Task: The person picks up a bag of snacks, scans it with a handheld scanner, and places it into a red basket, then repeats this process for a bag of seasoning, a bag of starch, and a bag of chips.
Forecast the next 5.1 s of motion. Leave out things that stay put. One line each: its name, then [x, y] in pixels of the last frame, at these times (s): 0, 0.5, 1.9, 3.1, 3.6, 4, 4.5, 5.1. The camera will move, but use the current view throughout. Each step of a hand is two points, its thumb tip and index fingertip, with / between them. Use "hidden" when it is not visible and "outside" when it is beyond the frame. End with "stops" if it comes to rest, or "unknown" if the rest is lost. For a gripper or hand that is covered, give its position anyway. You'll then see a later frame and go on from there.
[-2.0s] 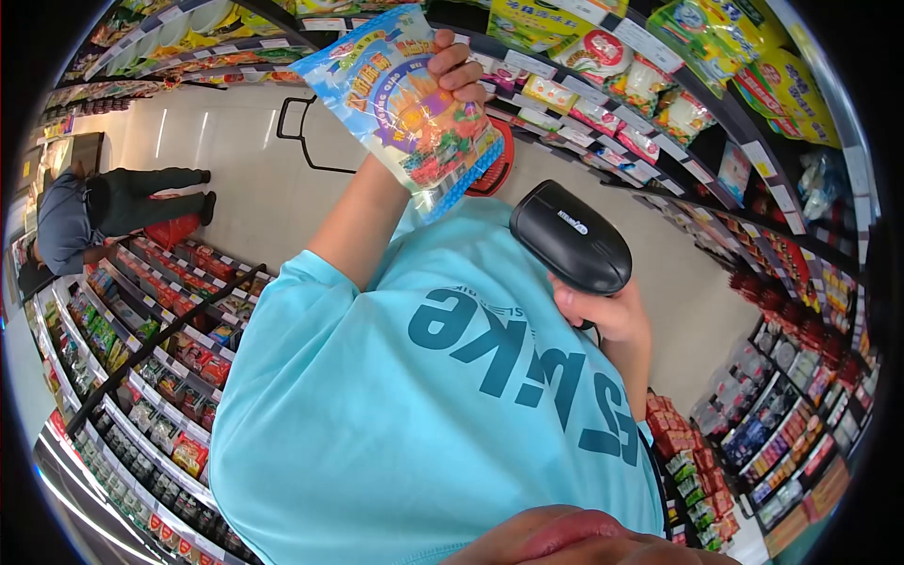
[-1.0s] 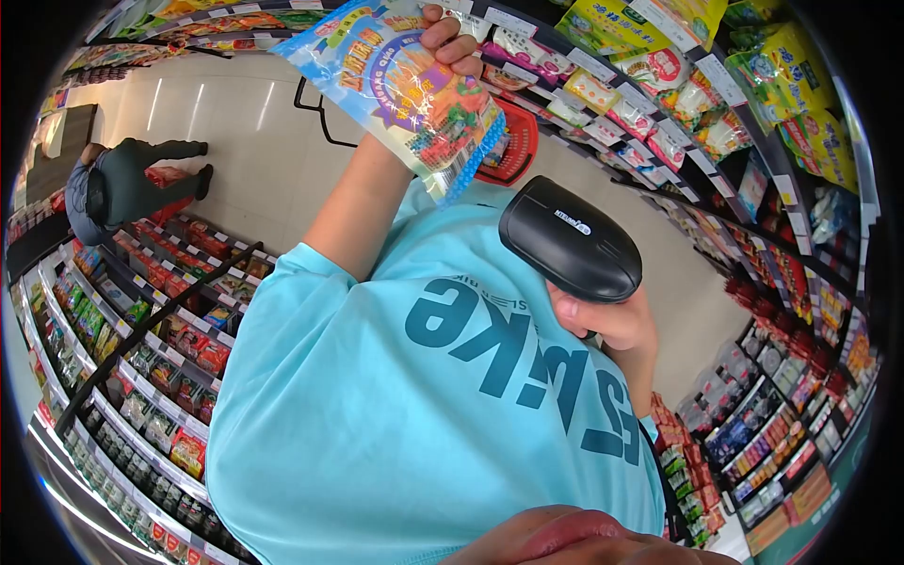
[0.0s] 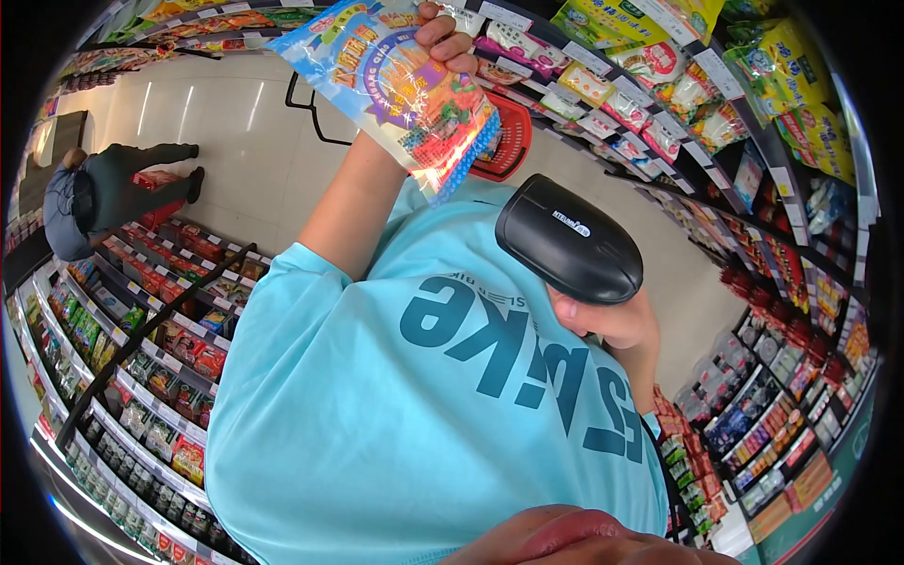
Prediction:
black and orange handheld barcode scanner: [569, 239] [570, 242] [637, 197] [672, 222] [678, 228] [690, 235] [733, 280] [748, 326]
blue and white seasoning bag: [394, 92] [393, 87] [555, 138] [447, 138] [489, 146] [487, 134] stops
left hand: [409, 12]/[428, 8] [415, 9]/[435, 7] [514, 69]/[535, 71] [462, 139]/[465, 134] [487, 158]/[475, 149] [406, 188]/[405, 189] [489, 174]/[488, 173] [710, 199]/[709, 195]
right hand: [558, 315]/[547, 233] [560, 317]/[550, 231] [610, 248]/[617, 168] [666, 226]/[657, 207] [672, 234]/[663, 214] [685, 241]/[677, 222] [729, 281]/[723, 266] [747, 327]/[745, 314]

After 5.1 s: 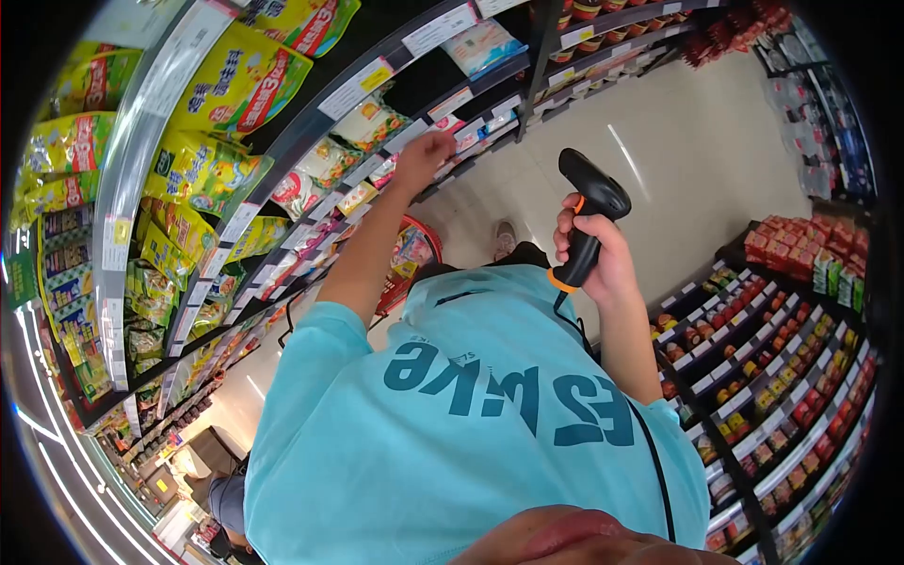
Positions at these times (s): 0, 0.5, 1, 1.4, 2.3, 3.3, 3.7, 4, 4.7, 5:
black and orange handheld barcode scanner: [592, 206] [644, 199] [642, 189] [642, 198] [651, 209] [495, 244] [351, 308] [314, 332] [277, 373] [281, 376]
blue and white seasoning bag: [482, 48] [492, 42] [476, 43] [462, 36] [471, 44] [384, 217] [311, 288] [305, 327] [273, 359] [259, 359]
left hand: [447, 148]/[450, 141] [484, 52]/[478, 36] [460, 39]/[456, 19] [488, 46]/[441, 24] [439, 58]/[445, 33] [339, 222]/[374, 202] [277, 307]/[304, 274] [287, 362]/[305, 324] [260, 385]/[265, 359] [246, 386]/[246, 362]
right hand: [583, 219]/[569, 205] [635, 215]/[621, 196] [633, 204]/[620, 187] [633, 212]/[620, 195] [640, 227]/[627, 205] [496, 282]/[457, 227] [352, 337]/[341, 282] [316, 356]/[309, 317] [283, 395]/[275, 359] [289, 398]/[279, 365]

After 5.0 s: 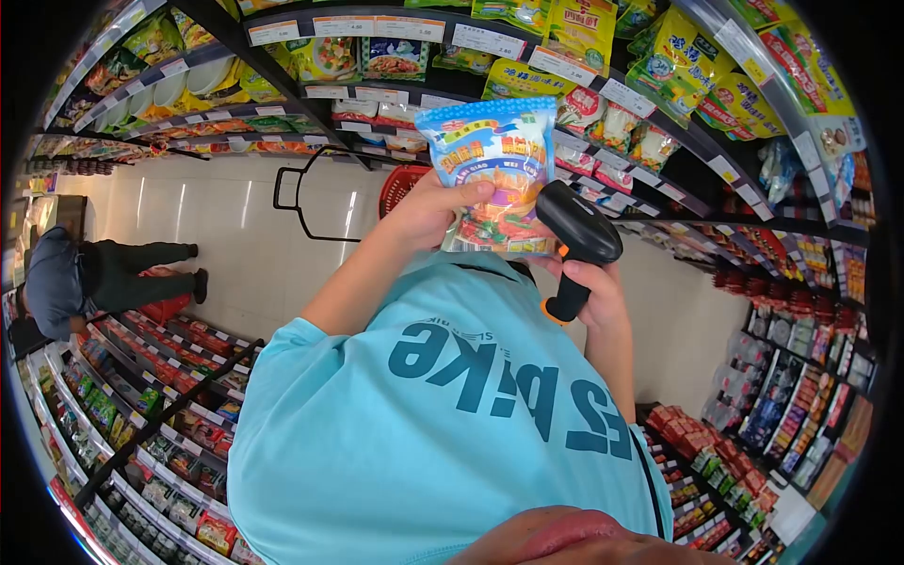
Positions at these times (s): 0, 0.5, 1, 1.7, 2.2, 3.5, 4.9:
black and orange handheld barcode scanner: [578, 234] [579, 235] [579, 234] [583, 233] [567, 230] [523, 266] [487, 286]
blue and white seasoning bag: [494, 177] [481, 201] [476, 208] [501, 220] [485, 205] [419, 168] [406, 176]
left hand: [491, 186]/[501, 162] [474, 260]/[495, 213] [463, 256]/[493, 208] [483, 250]/[498, 218] [476, 248]/[482, 188] [395, 163]/[426, 148] [373, 174]/[409, 151]
right hand: [565, 263]/[560, 218] [575, 263]/[553, 214] [573, 261]/[556, 213] [571, 253]/[564, 211] [558, 258]/[547, 216] [515, 308]/[513, 282] [483, 337]/[485, 301]

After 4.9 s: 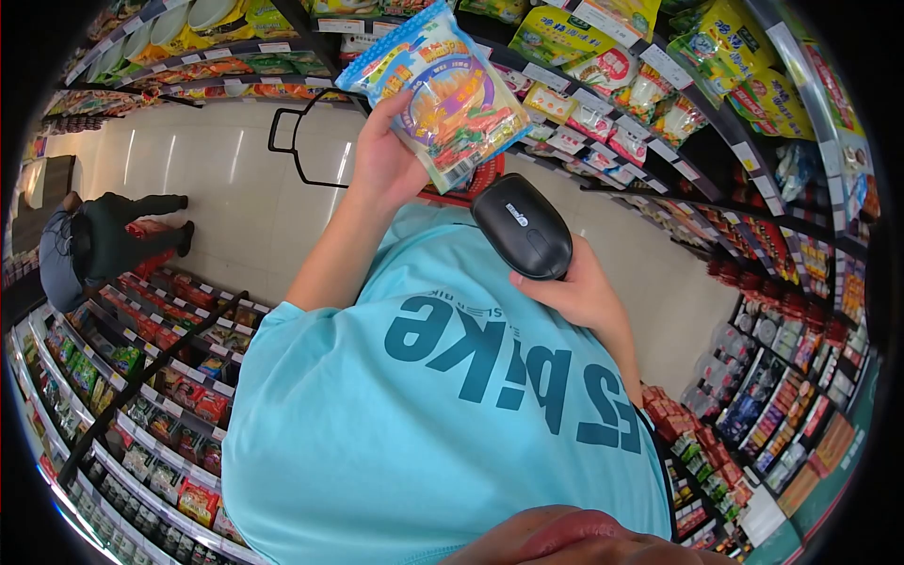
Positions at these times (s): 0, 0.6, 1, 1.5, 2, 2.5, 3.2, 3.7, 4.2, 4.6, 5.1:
black and orange handheld barcode scanner: [521, 227] [574, 211] [618, 221] [670, 270] [680, 305] [647, 322] [514, 246] [477, 178] [557, 172] stops
blue and white seasoning bag: [441, 97] [437, 107] [458, 139] [502, 155] [511, 204] [475, 266] [406, 207] [403, 170] [406, 144] [447, 148] [441, 155]
left hand: [405, 89]/[445, 74] [428, 98]/[442, 97] [461, 125]/[461, 119] [513, 167]/[497, 152] [542, 207]/[538, 200] [591, 209]/[589, 251] [443, 153]/[476, 153] [349, 177]/[390, 144] [387, 136]/[402, 137] [432, 141]/[437, 147] [359, 179]/[360, 183]
right hand: [514, 284]/[516, 245] [554, 257]/[554, 233] [587, 255]/[589, 217] [644, 299]/[650, 252] [654, 337]/[662, 293] [629, 362]/[629, 304] [516, 303]/[504, 256] [472, 229]/[469, 174] [539, 181]/[531, 162] [544, 190]/[537, 172] [543, 186]/[536, 170]

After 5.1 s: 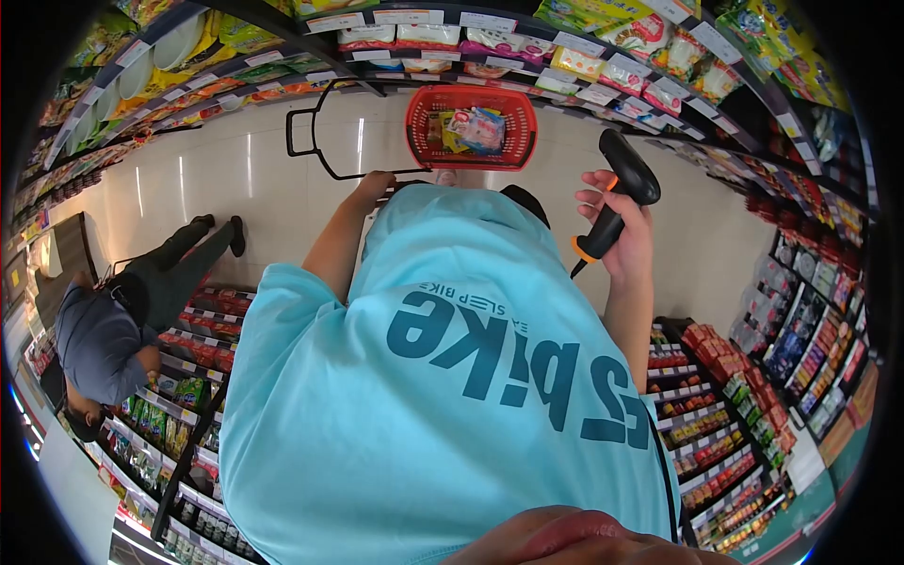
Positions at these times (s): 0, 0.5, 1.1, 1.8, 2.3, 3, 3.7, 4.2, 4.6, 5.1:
black and orange handheld barcode scanner: [626, 182] [630, 182] [630, 191] [618, 171] [579, 170] [559, 137] [563, 170] [491, 175] [477, 138] [462, 153]
green starch bag: outside outside outside [295, 6] [207, 183] [386, 198] [297, 154] [389, 161] [410, 191] [406, 199]
left hand: [397, 176]/[397, 178] [327, 18]/[298, 10] outside [263, 15]/[264, 25] [183, 114]/[198, 109] [379, 147]/[443, 131] [253, 152]/[318, 84] [421, 129]/[476, 144] [434, 122]/[467, 133] [442, 130]/[473, 144]
right hand: [612, 195]/[601, 173] [614, 195]/[603, 171] [613, 205]/[604, 180] [600, 188]/[590, 163] [557, 216]/[541, 168] [533, 189]/[514, 127] [547, 233]/[515, 161] [522, 254]/[410, 151] [502, 187]/[405, 137] [496, 207]/[393, 169]

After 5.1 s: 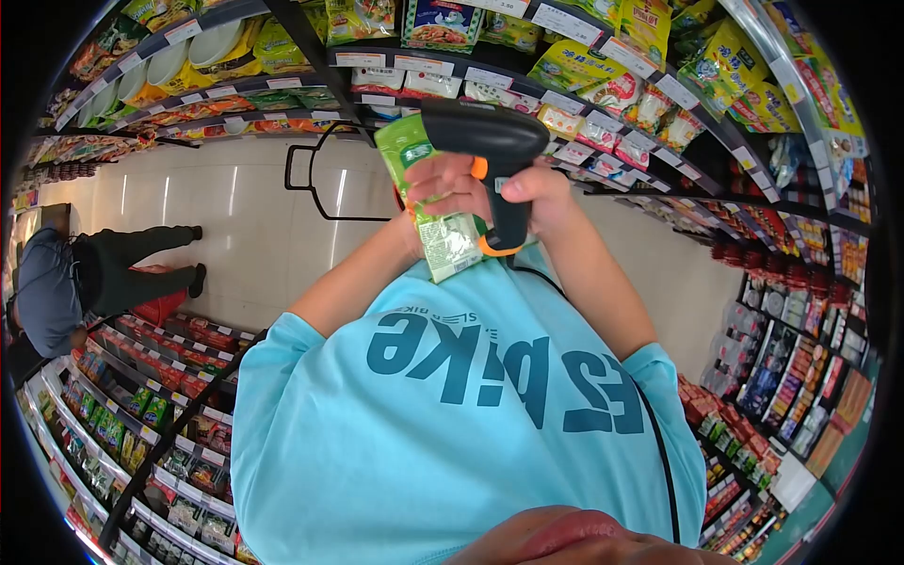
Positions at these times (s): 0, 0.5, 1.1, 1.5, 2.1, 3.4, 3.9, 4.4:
black and orange handheld barcode scanner: [494, 148] [508, 146] [510, 143] [487, 148] [492, 161] [516, 138] [487, 128] [502, 154]
green starch bag: [436, 192] [429, 191] [423, 185] [428, 198] [409, 182] [434, 188] [427, 184] [427, 164]
left hand: [463, 148]/[489, 160] [406, 147]/[469, 144] [428, 144]/[470, 144] [422, 147]/[470, 149] [426, 148]/[457, 150] [426, 140]/[485, 134] [409, 135]/[469, 123] [398, 146]/[469, 144]
right hand: [518, 188]/[436, 159] [536, 174]/[474, 153] [535, 167]/[475, 148] [518, 166]/[450, 151] [520, 189]/[450, 168] [531, 162]/[469, 131] [509, 157]/[443, 132] [529, 193]/[459, 172]

